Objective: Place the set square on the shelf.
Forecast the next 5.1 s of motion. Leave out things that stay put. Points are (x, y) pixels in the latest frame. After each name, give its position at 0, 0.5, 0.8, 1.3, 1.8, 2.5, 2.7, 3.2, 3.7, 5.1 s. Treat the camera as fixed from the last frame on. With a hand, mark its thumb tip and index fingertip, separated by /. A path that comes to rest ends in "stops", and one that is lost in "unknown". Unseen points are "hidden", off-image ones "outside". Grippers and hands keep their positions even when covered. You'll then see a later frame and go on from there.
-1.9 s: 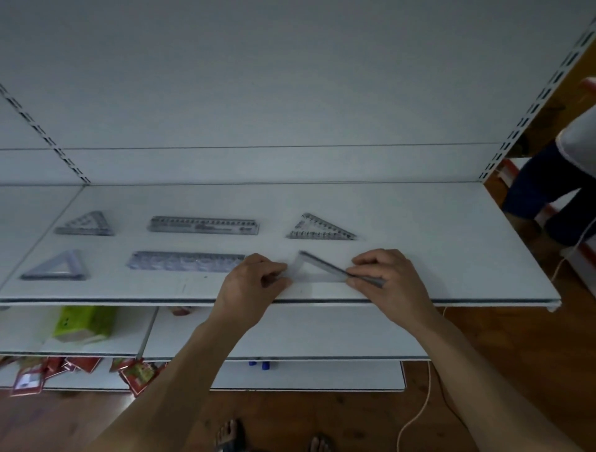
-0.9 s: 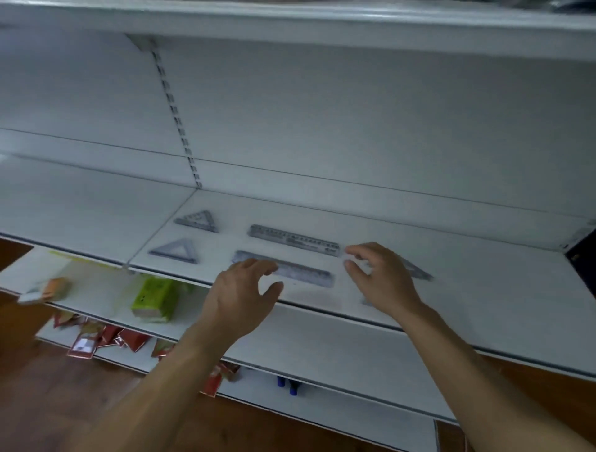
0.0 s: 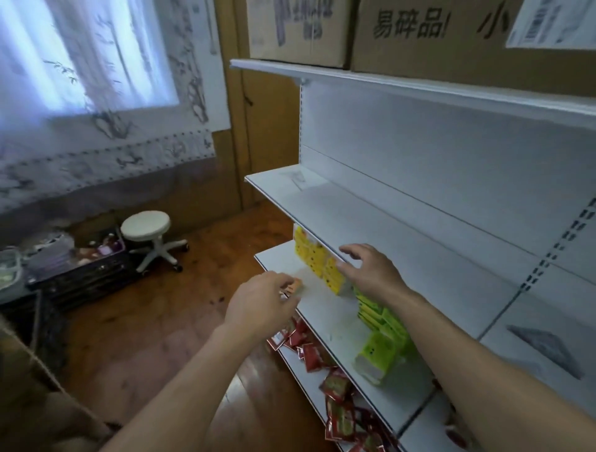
clear long set square with a dark edge: hidden (295, 193) (295, 193) (295, 193) (283, 199) (286, 184) (288, 174) (296, 167) (338, 196) outside
left hand: (300, 290)/(297, 275) (265, 208)/(263, 201) (263, 189)/(263, 186) (276, 175)/(279, 173) (279, 174)/(284, 172) (279, 160)/(286, 164) (276, 155)/(283, 157) (281, 153)/(285, 153) (319, 185)/(322, 184) outside
right hand: (336, 261)/(338, 247) (288, 194)/(291, 189) (284, 186)/(288, 182) (283, 184)/(298, 180) (262, 195)/(275, 187) (283, 170)/(272, 164) (278, 160)/(267, 155) (290, 162)/(288, 163) (332, 196)/(328, 196) outside

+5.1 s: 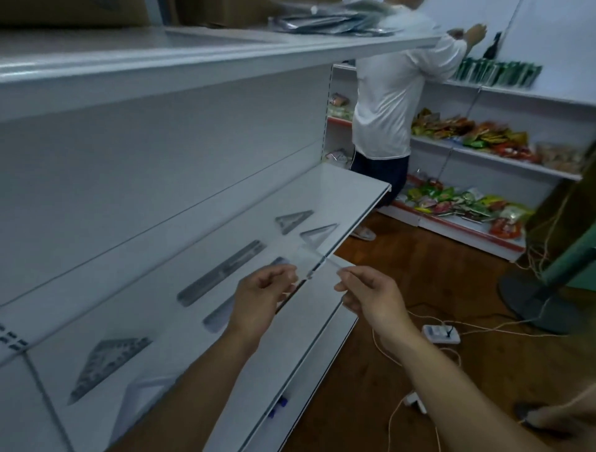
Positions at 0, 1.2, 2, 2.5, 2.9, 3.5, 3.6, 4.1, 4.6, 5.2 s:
clear long set square with a dark edge: (315, 266) (320, 225) (318, 233) stops
left hand: (292, 274)/(295, 269) (316, 234)/(306, 231) (314, 244)/(304, 241) (313, 244)/(304, 242) (317, 241)/(299, 237) outside outside unknown
right hand: (342, 272)/(336, 275) (338, 221)/(335, 213) (335, 226)/(328, 222) (335, 226)/(327, 222) (330, 210)/(324, 208) (132, 361)/(108, 345) outside unknown

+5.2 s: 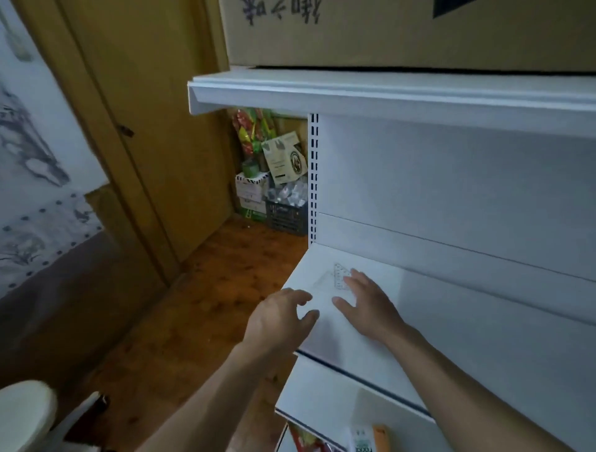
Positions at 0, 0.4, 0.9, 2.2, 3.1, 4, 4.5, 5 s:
clear long set square with black markings: (342, 277) (337, 288) (337, 304) (400, 316) hidden hidden hidden hidden
left hand: (321, 305)/(314, 287) (306, 300)/(305, 284) (300, 301)/(302, 288) (394, 323)/(397, 317) unknown
right hand: (334, 293)/(345, 272) (314, 315)/(329, 289) (292, 360)/(311, 320) (431, 352)/(427, 343) unknown

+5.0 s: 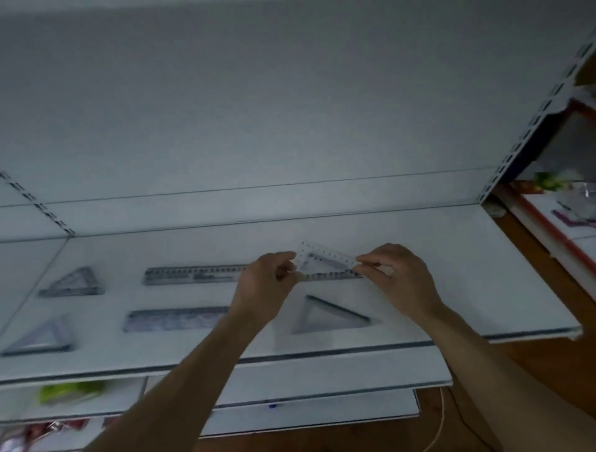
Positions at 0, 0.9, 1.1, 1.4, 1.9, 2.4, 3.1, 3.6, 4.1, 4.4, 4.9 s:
left hand: (299, 270)/(294, 252) (296, 275)/(291, 265) (293, 275)/(290, 266) (293, 276)/(289, 267) (262, 275)/(258, 262) outside outside outside outside outside outside
right hand: (357, 268)/(357, 261) (352, 275)/(354, 268) (353, 275)/(352, 268) (352, 276)/(353, 267) (347, 256)/(344, 244) (59, 304)/(76, 276) outside outside outside outside outside

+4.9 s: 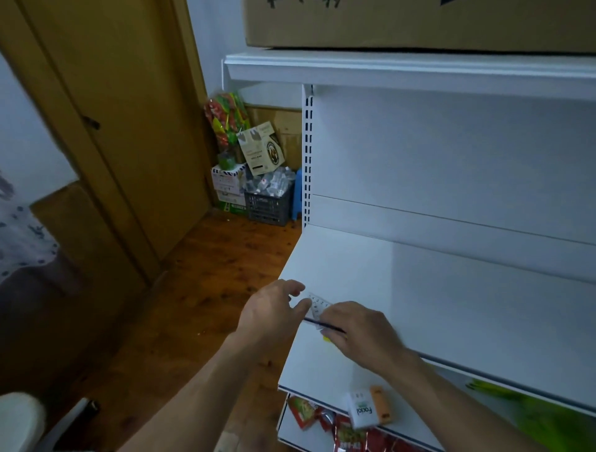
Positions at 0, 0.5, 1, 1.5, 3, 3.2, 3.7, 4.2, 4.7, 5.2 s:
small clear isosceles set square with black markings: (318, 308) (321, 311) (394, 303) outside outside outside outside outside outside outside
left hand: (312, 293)/(305, 277) (306, 288)/(300, 274) (372, 280)/(374, 282) outside outside outside outside outside outside outside
right hand: (318, 330)/(317, 314) (330, 308)/(327, 301) (417, 296)/(415, 294) outside outside outside outside outside outside outside

